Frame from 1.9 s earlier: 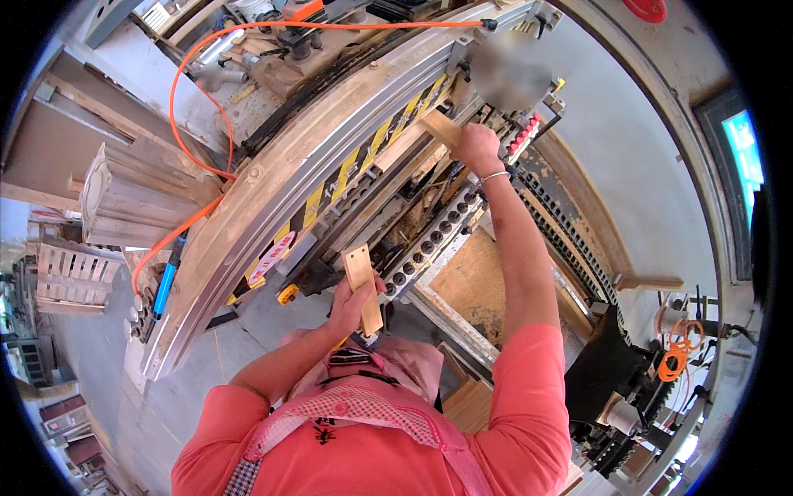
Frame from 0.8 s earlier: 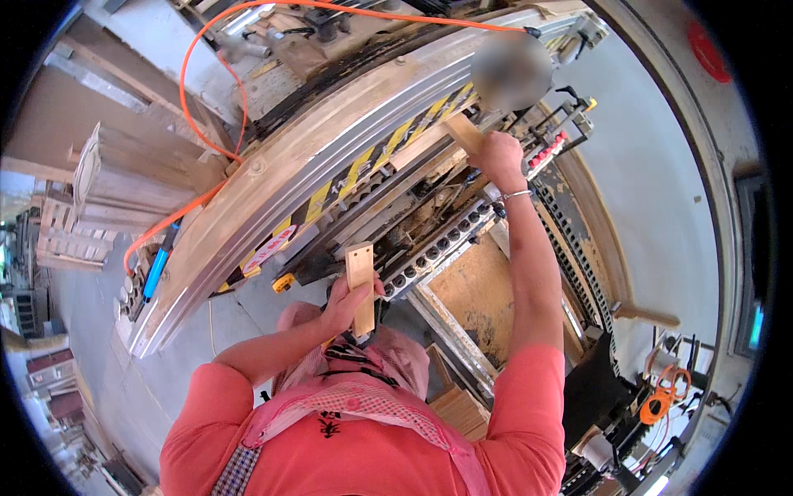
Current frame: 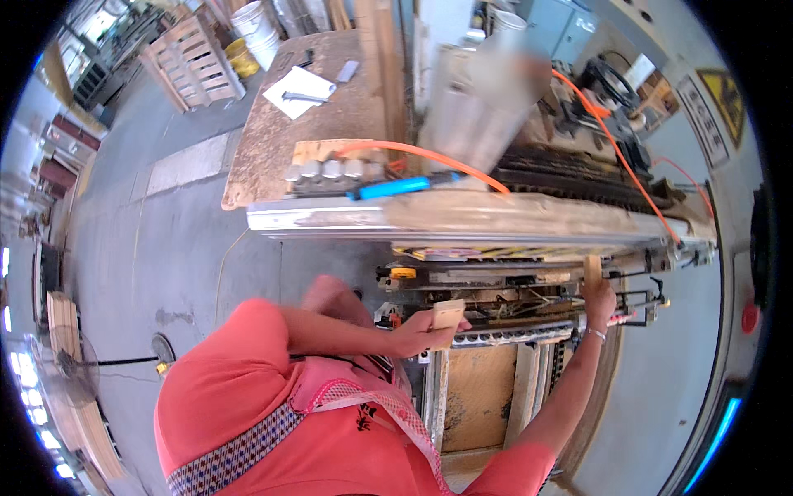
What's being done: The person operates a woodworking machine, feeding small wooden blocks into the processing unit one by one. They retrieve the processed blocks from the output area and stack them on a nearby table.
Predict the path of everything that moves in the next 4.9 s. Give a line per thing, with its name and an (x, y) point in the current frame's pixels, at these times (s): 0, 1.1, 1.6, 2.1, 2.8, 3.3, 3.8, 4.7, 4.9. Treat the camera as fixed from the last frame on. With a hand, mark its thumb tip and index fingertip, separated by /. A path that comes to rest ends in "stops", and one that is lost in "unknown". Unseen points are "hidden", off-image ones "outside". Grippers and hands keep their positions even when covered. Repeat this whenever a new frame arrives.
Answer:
small rectangular wooden block: (445, 322) (303, 192) (303, 190) (297, 175) hidden hidden hidden hidden hidden
small rectangular wooden block: (593, 275) hidden hidden (592, 294) (586, 276) stops
left hand: (454, 334)/(464, 323) (301, 183)/(303, 184) (302, 179)/(313, 182) (323, 269)/(328, 267) (431, 340)/(446, 323) (427, 340)/(440, 324) stops
right hand: (582, 286)/(598, 286) (496, 428)/(502, 428) (483, 420)/(490, 426) (558, 356)/(565, 359) (576, 291)/(588, 291) (581, 291)/(590, 292) stops

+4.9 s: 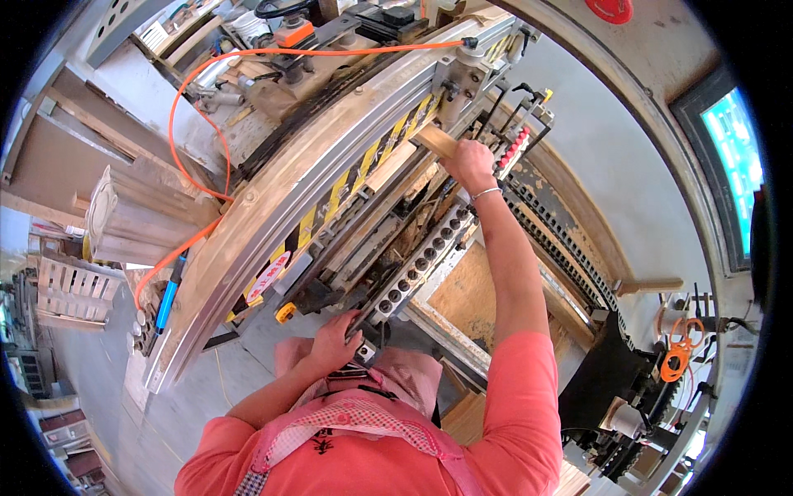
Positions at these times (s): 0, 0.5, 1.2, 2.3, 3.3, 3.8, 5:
small rectangular wooden block: (442, 145) (442, 143) (452, 151) (452, 151) (452, 151) (452, 151) (393, 283)
small rectangular wooden block: hidden hidden hidden (422, 486) (415, 309) (457, 158) (419, 238)
left hand: (359, 333)/(357, 312) (359, 331)/(355, 312) (344, 336)/(345, 310) (354, 316)/(358, 291) (337, 323)/(328, 294) (353, 318)/(341, 289) (401, 300)/(398, 277)
right hand: (450, 159)/(460, 156) (445, 161)/(461, 154) (423, 225)/(440, 214) (406, 491)/outside (436, 323)/(411, 318) (473, 187)/(486, 172) (442, 276)/(447, 254)

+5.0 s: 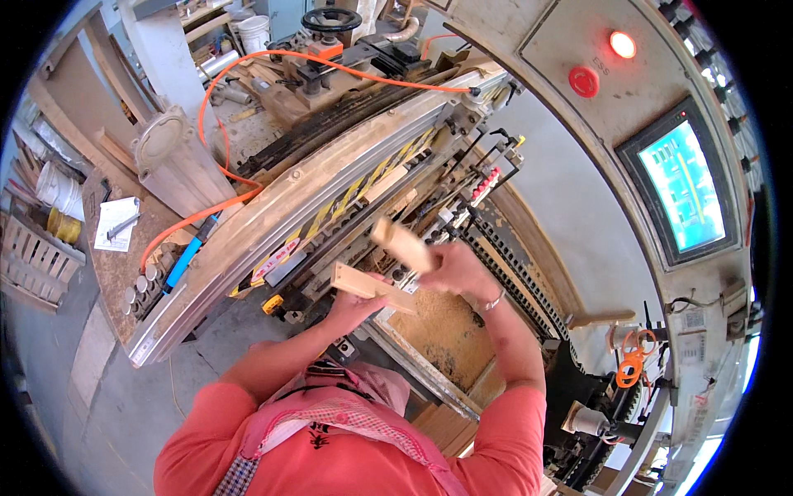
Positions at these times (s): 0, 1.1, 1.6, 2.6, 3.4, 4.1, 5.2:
small rectangular wooden block: (373, 289) (362, 305) (357, 306) (359, 305) (308, 327) (163, 321) (174, 299)
small rectangular wooden block: (406, 247) (435, 177) (432, 176) (428, 173) (432, 171) (447, 184) hidden
left hand: (385, 300)/(383, 280) (376, 319)/(374, 299) (370, 321)/(371, 297) (371, 320)/(370, 296) (308, 330)/(312, 312) (163, 323)/(162, 318) (171, 300)/(172, 297)
right hand: (424, 281)/(429, 263) (439, 195)/(451, 191) (432, 192)/(449, 190) (425, 186)/(441, 182) (430, 183)/(447, 179) (449, 210)/(462, 197) (455, 351)/(466, 353)

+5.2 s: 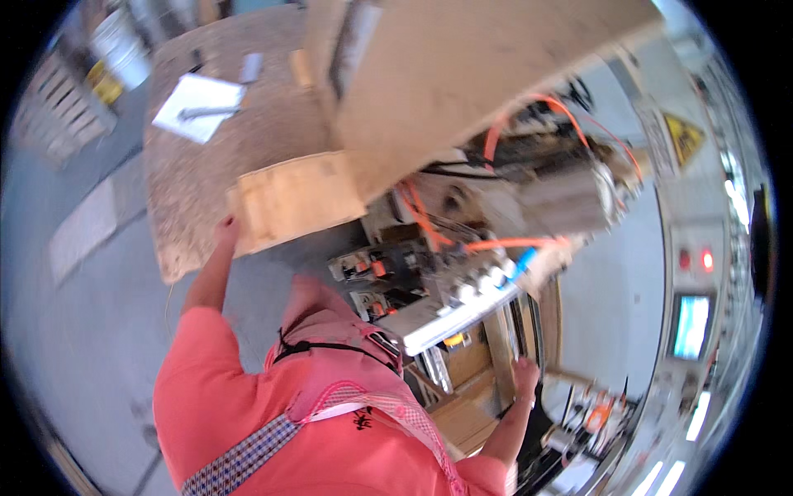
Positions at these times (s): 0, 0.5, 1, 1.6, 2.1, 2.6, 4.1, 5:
small rectangular wooden block: (238, 218) (223, 209) hidden hidden hidden hidden hidden hidden
small rectangular wooden block: hidden (560, 236) (555, 229) (543, 225) (543, 223) stops
left hand: (233, 219)/(233, 215) (218, 228)/(214, 216) (434, 315)/(439, 303) (461, 317)/(464, 302) stops
right hand: (515, 359)/(519, 362) (531, 332)/(533, 336) (552, 243)/(562, 237) (540, 240)/(546, 238) (538, 239)/(546, 238) stops

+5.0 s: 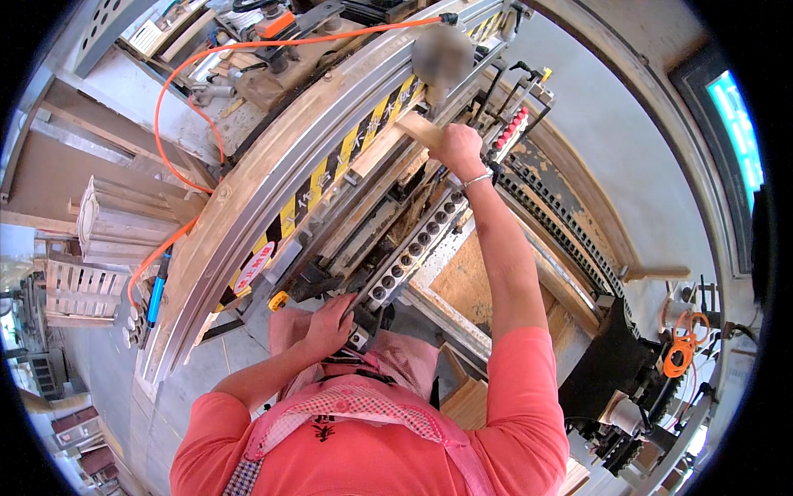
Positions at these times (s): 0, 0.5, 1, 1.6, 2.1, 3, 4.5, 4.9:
small rectangular wooden block: (424, 133) (424, 133) (440, 141) (440, 141) (440, 141) (440, 141) (431, 136) (381, 261)
small rectangular wooden block: hidden hidden hidden (430, 486) (434, 485) (434, 482) (445, 128) (409, 255)
left hand: (350, 315)/(352, 295) (349, 313)/(351, 293) (357, 297)/(359, 270) (356, 284)/(361, 259) (357, 287)/(361, 259) (361, 291)/(365, 264) (356, 316)/(355, 287) (403, 282)/(404, 257)
right hand: (434, 154)/(447, 144) (430, 152)/(446, 142) (385, 339)/(396, 334) (404, 479)/(414, 482) (418, 485)/(426, 489) (424, 483)/(431, 487) (452, 158)/(463, 141) (423, 284)/(430, 260)

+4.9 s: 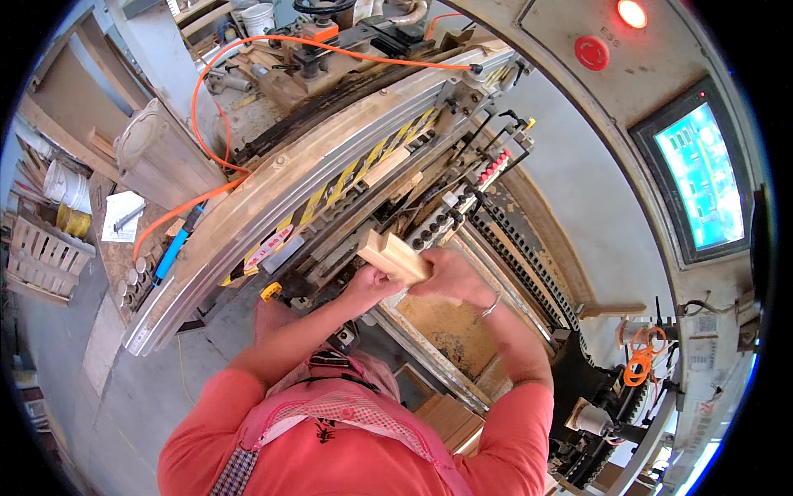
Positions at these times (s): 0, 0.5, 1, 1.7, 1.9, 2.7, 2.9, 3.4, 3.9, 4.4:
small rectangular wooden block: (383, 259) (350, 290) stops
small rectangular wooden block: (406, 258) (445, 166) (432, 165) stops
left hand: (397, 283)/(398, 262) (359, 297)/(358, 284) stops
right hand: (418, 284)/(424, 265) (447, 196)/(462, 182) (434, 186)/(449, 174) (437, 183)/(454, 172) (441, 186)/(456, 178) (431, 179)/(442, 172) stops

